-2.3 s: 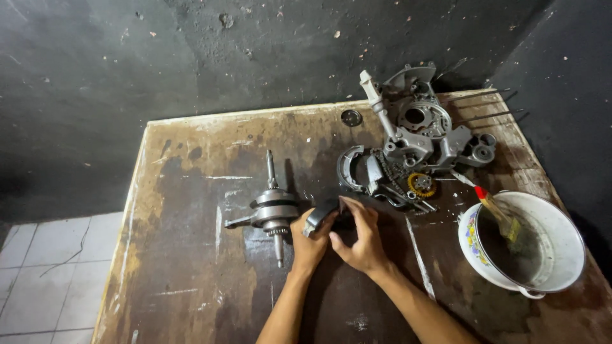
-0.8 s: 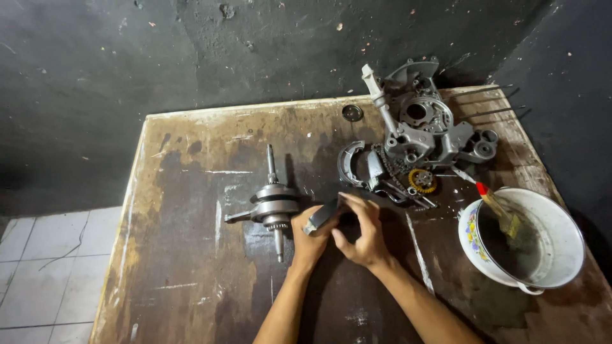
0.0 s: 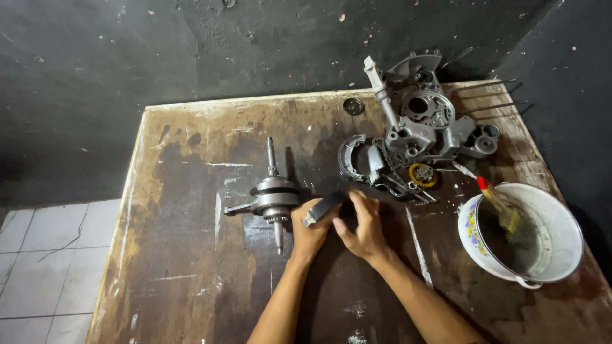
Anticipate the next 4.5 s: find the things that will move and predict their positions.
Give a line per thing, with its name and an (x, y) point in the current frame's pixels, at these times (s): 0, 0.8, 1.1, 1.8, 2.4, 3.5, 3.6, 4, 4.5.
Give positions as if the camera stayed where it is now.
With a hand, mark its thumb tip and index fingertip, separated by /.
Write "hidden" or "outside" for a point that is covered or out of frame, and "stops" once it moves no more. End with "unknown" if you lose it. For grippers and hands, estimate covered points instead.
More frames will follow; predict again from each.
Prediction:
curved metal brake shoe: (322, 207) (323, 206) (323, 207) (321, 204) (319, 203) (320, 210) (324, 210) (321, 207) (321, 220)
small dark piece of sandpaper: (347, 200) (347, 203) (347, 204) (346, 201) (340, 199) (337, 207) (340, 203) (342, 201) (333, 222)
right hand: (336, 220)/(350, 190) (338, 216)/(347, 193) (340, 215)/(346, 190) (345, 223)/(350, 191) (334, 230)/(343, 190) (327, 243)/(328, 208) (332, 231)/(341, 194) (329, 234)/(337, 197) (326, 241)/(325, 219)

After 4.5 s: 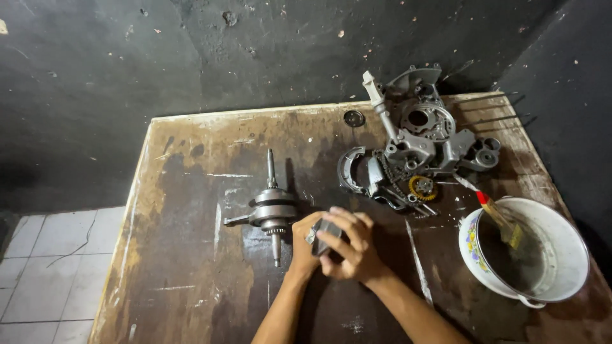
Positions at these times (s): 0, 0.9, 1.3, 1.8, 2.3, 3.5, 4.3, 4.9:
curved metal brake shoe: (318, 231) (318, 231) (321, 231) (321, 230) (320, 222) (318, 217) (320, 220) (320, 213)
small dark piece of sandpaper: (329, 234) (326, 229) (332, 229) (334, 222) (335, 214) hidden hidden hidden
right hand: (322, 253)/(321, 231) (318, 258)/(318, 228) (324, 255)/(324, 226) (327, 249)/(323, 219) (333, 239)/(333, 207) (331, 244)/(331, 206) (324, 248)/(331, 215) (325, 238)/(339, 205)

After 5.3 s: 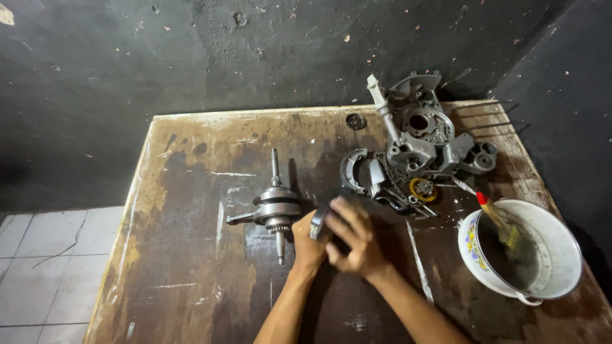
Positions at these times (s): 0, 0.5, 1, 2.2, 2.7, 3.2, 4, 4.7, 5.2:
left hand: (331, 228)/(332, 215) (333, 218)/(330, 216) (333, 217)/(330, 217) (330, 222)/(329, 218) (333, 217)/(332, 217) (328, 225)/(331, 218) (334, 219)/(334, 215) (330, 222)/(330, 218) (335, 215)/(334, 211)
right hand: (330, 244)/(329, 214) (329, 242)/(334, 205) (338, 224)/(343, 194) (326, 252)/(329, 208) (334, 234)/(341, 204) (329, 259)/(326, 222) (334, 238)/(339, 208) (330, 253)/(327, 220) (341, 223)/(345, 202)

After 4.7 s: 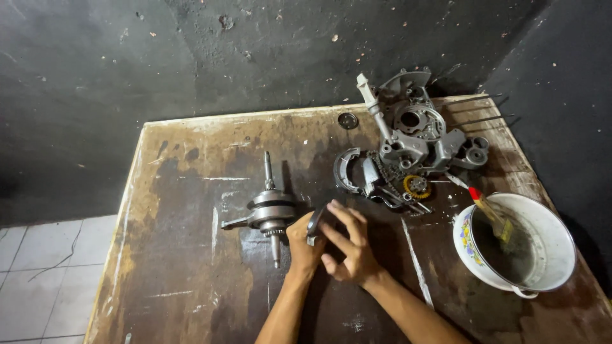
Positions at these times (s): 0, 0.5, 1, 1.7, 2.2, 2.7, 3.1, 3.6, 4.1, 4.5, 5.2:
small dark piece of sandpaper: hidden hidden hidden hidden hidden hidden hidden (331, 215) (332, 208) (335, 203) (337, 213)
left hand: (325, 222)/(325, 218) (329, 215)/(328, 211) (328, 223)/(325, 219) (321, 222)/(322, 220) (324, 223)/(323, 217) (325, 222)/(325, 217) (325, 220)/(323, 219) (322, 226)/(325, 212) (325, 226)/(325, 223) (328, 221)/(326, 221) (336, 231)/(334, 215)
right hand: (325, 254)/(322, 221) (336, 224)/(339, 202) (329, 243)/(327, 211) (323, 258)/(316, 225) (319, 260)/(313, 224) (328, 261)/(319, 220) (326, 255)/(324, 213) (323, 270)/(319, 227) (330, 237)/(334, 203) (332, 234)/(336, 202) (333, 236)/(340, 204)

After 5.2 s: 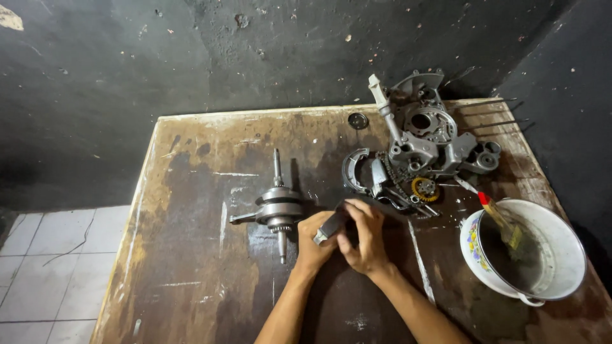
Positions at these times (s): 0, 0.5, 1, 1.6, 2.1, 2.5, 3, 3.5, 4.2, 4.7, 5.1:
curved metal brake shoe: (331, 225) (334, 232) (331, 240) (333, 232) (333, 229) (335, 228) (331, 227) (336, 230) (336, 226) (330, 212) (329, 221)
small dark piece of sandpaper: (344, 212) (348, 219) (345, 237) (346, 234) (344, 231) (352, 229) (345, 230) (352, 232) (355, 227) (355, 211) (344, 222)
left hand: (342, 231)/(341, 214) (343, 233)/(343, 220) (345, 236)/(347, 221) (344, 234)/(350, 218) (344, 235)/(351, 215) (345, 233)/(351, 217) (344, 234)/(347, 221) (338, 236)/(348, 220) (344, 232)/(348, 217) (337, 219)/(336, 215) (339, 226)/(341, 214)
right hand: (339, 235)/(347, 204) (345, 237)/(350, 210) (338, 245)/(349, 227) (337, 243)/(347, 224) (336, 241)/(346, 221) (333, 238)/(352, 220) (330, 237)/(344, 221) (331, 239)/(349, 221) (344, 234)/(354, 213) (348, 223)/(355, 205) (341, 234)/(345, 211)

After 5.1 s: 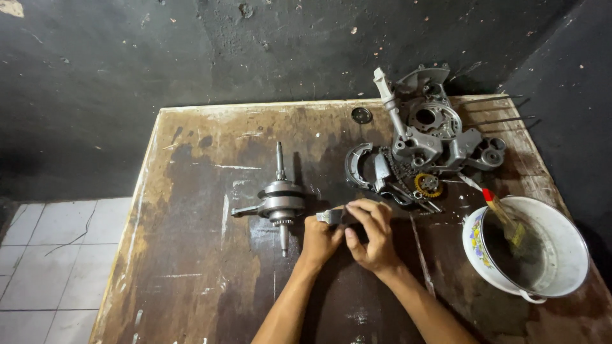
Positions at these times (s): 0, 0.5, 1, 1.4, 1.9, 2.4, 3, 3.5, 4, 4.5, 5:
curved metal brake shoe: (334, 216) (336, 218) (333, 219) (337, 214) (335, 213) (331, 205) (329, 203) (338, 206) (338, 217) (338, 216) (336, 211)
small dark piece of sandpaper: (349, 217) (350, 220) (345, 223) (360, 215) (358, 212) (345, 209) (345, 207) (360, 202) (349, 210) stops
left hand: (344, 221)/(345, 209) (345, 225)/(348, 222) (345, 229)/(347, 216) (342, 222)/(344, 215) (344, 220)/(344, 215) (341, 222)/(343, 213) (342, 219)/(343, 208) (348, 214)/(348, 209) (345, 219)/(344, 216) stops
right hand: (347, 229)/(351, 206) (338, 227)/(346, 206) (343, 229)/(342, 212) (345, 223)/(355, 204) (353, 224)/(360, 204) (345, 230)/(352, 204) (344, 229)/(350, 202) (364, 208)/(361, 201) (353, 223)/(354, 199) (352, 229)/(350, 205) (348, 228)/(356, 194)

